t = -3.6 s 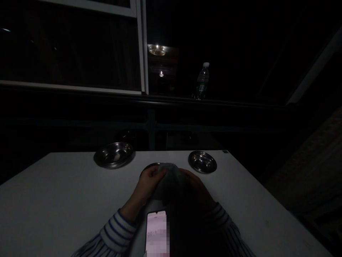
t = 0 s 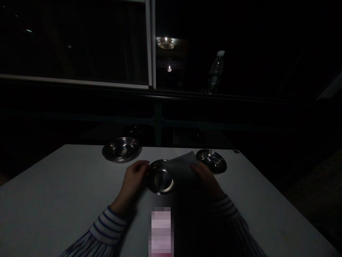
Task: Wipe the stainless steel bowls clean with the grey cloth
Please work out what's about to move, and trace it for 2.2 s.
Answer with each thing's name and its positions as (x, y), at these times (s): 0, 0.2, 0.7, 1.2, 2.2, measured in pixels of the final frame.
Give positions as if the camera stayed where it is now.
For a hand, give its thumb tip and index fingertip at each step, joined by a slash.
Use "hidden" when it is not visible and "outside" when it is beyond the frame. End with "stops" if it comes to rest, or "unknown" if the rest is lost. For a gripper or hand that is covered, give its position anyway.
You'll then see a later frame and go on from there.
grey cloth: (181, 170) (192, 166) (179, 181) (178, 183) hidden
left hand: (150, 163)/(150, 164) (148, 172)/(147, 173) (151, 175)/(151, 170) (150, 175)/(153, 166) (148, 168)/(155, 165)
right hand: (190, 163)/(186, 165) (197, 163)/(194, 160) (174, 186)/(170, 175) (171, 191)/(167, 187) unknown

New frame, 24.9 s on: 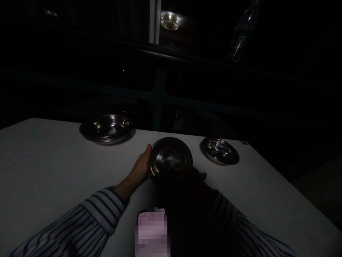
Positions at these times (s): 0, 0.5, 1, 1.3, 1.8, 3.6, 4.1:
grey cloth: (184, 178) (180, 180) (177, 181) (175, 181) hidden hidden hidden

